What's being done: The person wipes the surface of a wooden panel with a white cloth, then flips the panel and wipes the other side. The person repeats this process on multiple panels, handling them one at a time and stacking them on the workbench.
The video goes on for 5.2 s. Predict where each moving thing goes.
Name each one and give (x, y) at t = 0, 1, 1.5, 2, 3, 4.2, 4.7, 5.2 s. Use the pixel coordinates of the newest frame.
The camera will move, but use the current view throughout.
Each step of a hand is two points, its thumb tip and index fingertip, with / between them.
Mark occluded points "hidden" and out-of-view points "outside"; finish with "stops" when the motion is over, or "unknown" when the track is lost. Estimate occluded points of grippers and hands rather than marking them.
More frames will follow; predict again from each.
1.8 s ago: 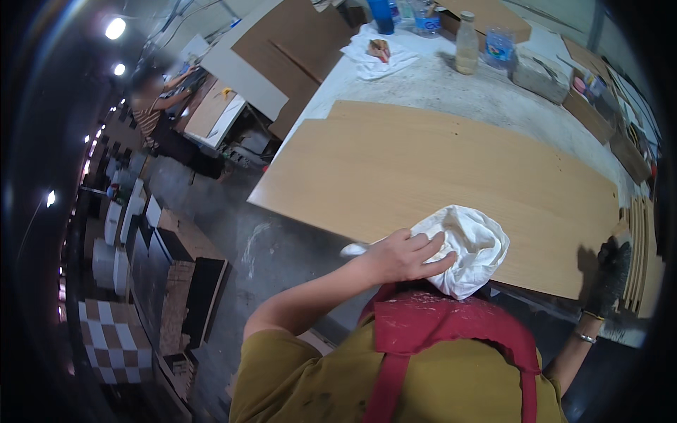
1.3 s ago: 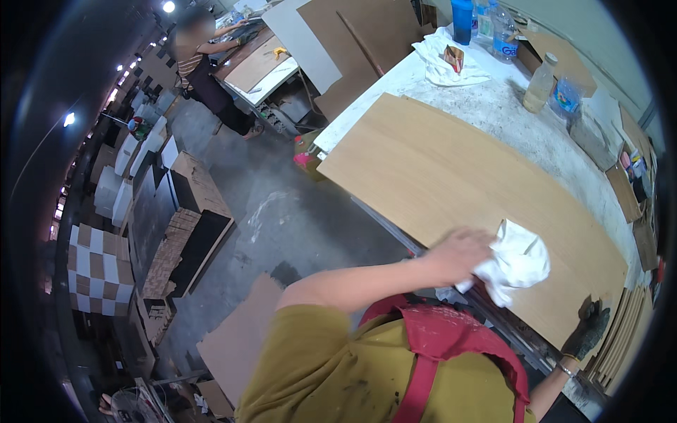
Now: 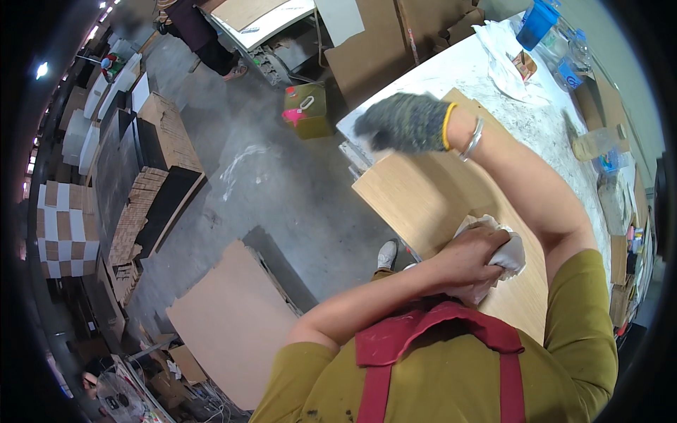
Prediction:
white wiping cloth: (501, 249) (495, 255) (492, 255) (462, 237) (545, 251) (559, 244) (562, 351) (590, 305)
small sanding block: hidden (455, 77) (474, 94) (564, 226) hidden (546, 393) (550, 400) (525, 422)
wooden panel with notched corners: (481, 217) (528, 202) (543, 221) (555, 282) (560, 328) (554, 328) (565, 385) (565, 385)
left hand: (498, 271)/(504, 243) (490, 273)/(494, 247) (485, 273)/(493, 242) (458, 243)/(459, 213) (536, 257)/(552, 234) (549, 252)/(564, 234) (550, 351)/(563, 349) (586, 309)/(592, 300)
right hand: (374, 149)/(362, 142) (457, 68)/(457, 63) (478, 95)/(476, 95) (565, 228)/(566, 220) (595, 339)/(599, 334) (544, 398)/(550, 393) (547, 405)/(551, 400) outside

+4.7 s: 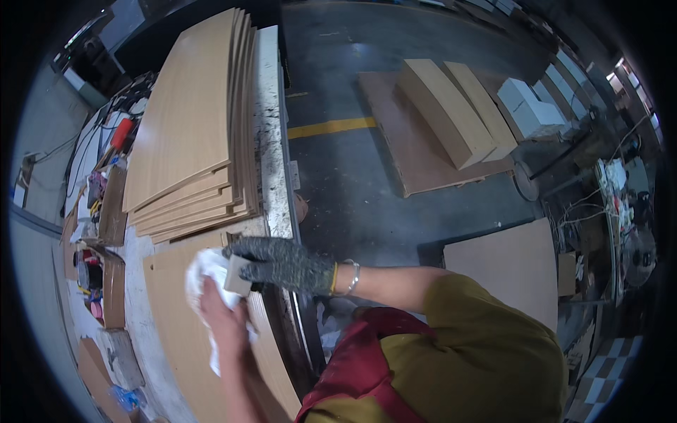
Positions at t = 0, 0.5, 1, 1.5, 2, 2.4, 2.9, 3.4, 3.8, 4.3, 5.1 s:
white wiping cloth: (208, 280) (159, 298) outside outside outside outside outside outside outside outside (192, 270)
small sanding block: (239, 275) (295, 243) (274, 227) (281, 333) (302, 392) (299, 401) outside outside outside outside (369, 273)
wooden panel with notched corners: (217, 354) (217, 354) (252, 363) (254, 369) (254, 368) (259, 387) (271, 386) (265, 360) (235, 344) stops
left hand: (229, 302)/(206, 282) (167, 304)/(156, 298) outside outside outside outside outside outside outside outside (214, 277)/(183, 267)
right hand: (246, 271)/(235, 249) (305, 241)/(293, 218) (278, 230)/(272, 208) (284, 338)/(269, 315) (311, 390)/(294, 383) (303, 406)/(291, 394) outside outside outside outside (380, 271)/(375, 259)

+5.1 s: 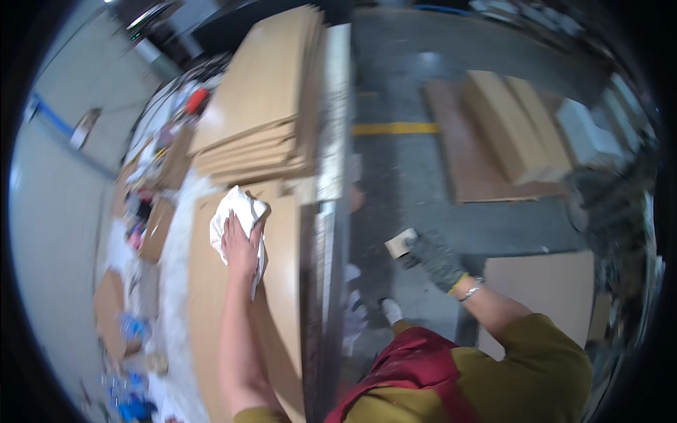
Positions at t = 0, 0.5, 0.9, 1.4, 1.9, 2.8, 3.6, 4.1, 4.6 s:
white wiping cloth: (238, 217) outside outside outside (146, 366) (213, 150) (236, 224) (261, 220) outside
small sanding block: (401, 243) (290, 191) (275, 205) (256, 116) (289, 35) (255, 77) (267, 64) (263, 67) hidden
wooden panel with notched corners: (249, 307) (272, 311) (267, 319) (239, 271) (245, 168) (261, 91) (241, 100) stops
left hand: (257, 226)/(230, 214) outside outside outside (186, 333)/(196, 334) (221, 160)/(222, 164) (238, 236)/(225, 228) (287, 237)/(265, 221) outside
right hand: (411, 242)/(409, 232) (295, 188)/(294, 178) (274, 202)/(272, 199) (258, 105)/(261, 112) (285, 35)/(288, 40) (258, 76)/(249, 73) (280, 62)/(267, 58) (274, 64)/(264, 61) unknown

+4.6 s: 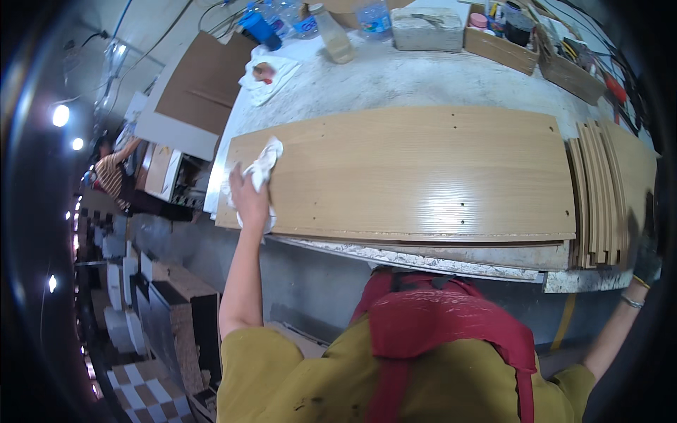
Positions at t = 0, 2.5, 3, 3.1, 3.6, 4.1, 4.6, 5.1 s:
white wiping cloth: (259, 174) (327, 213) stops
left hand: (274, 184)/(264, 171) (250, 68)/(251, 69) (260, 65)/(259, 66) (255, 65)/(255, 67) stops

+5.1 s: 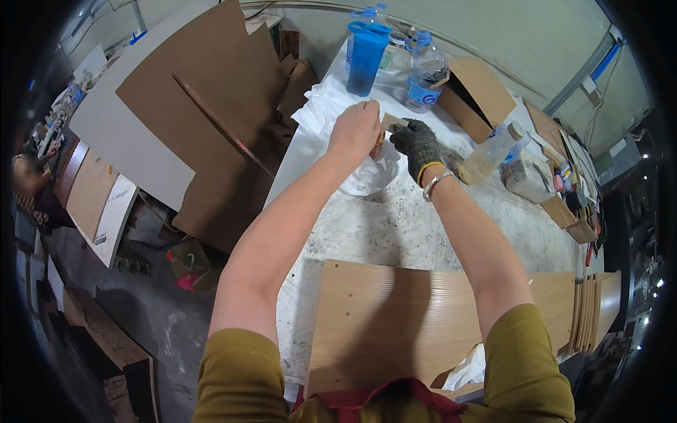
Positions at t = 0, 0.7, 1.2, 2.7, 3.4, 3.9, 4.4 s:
white wiping cloth: (468, 369) (468, 369) (468, 369) (446, 357) (445, 357) (446, 342) (422, 360)
small sanding block: (392, 124) (384, 127) (432, 147) (313, 393) (287, 396) (311, 276) (325, 239)
wooden panel with drilled holes: (439, 325) (439, 325) (439, 325) (442, 335) (438, 340) (436, 326) (436, 333)
left hand: (375, 117)/(370, 117) (351, 116)/(348, 115) (349, 114)/(332, 99) (447, 358)/(455, 339) (451, 363)/(460, 344) (448, 370)/(458, 350) (427, 373)/(426, 350)
right hand: (394, 128)/(394, 125) (389, 128)/(388, 116) (437, 145)/(434, 136) (320, 390)/(294, 373) (293, 391)/(277, 388) (313, 265)/(292, 273) (322, 232)/(316, 213)

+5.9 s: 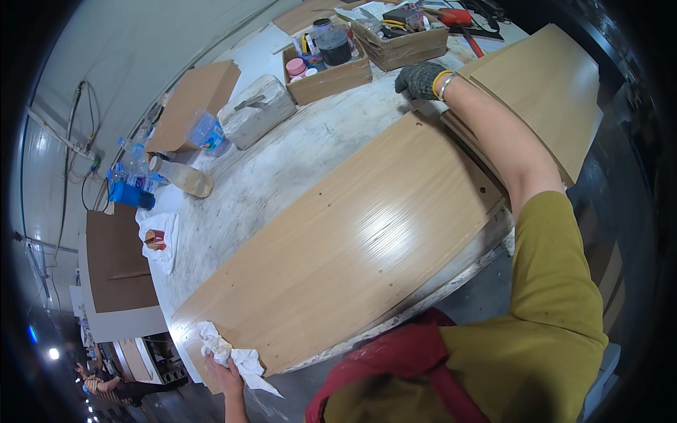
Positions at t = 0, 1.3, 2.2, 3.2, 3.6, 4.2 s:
white wiping cloth: (233, 356) (196, 319) (198, 326) (216, 326) (226, 313) (221, 315)
small sanding block: hidden (213, 395) (270, 375) (284, 367) (382, 331) (490, 222)
wooden panel with drilled holes: (349, 243) (244, 329) (255, 323) (286, 310) (319, 274) (343, 252)
left hand: (230, 359)/(212, 350) (196, 328)/(194, 311) (197, 331)/(195, 314) (211, 337)/(211, 318) (240, 336)/(226, 311) (234, 342)/(221, 316)
right hand: (412, 93)/(400, 90) (218, 397)/(209, 392) (283, 379)/(265, 375) (302, 370)/(289, 364) (391, 336)/(382, 325) (497, 232)/(497, 212)

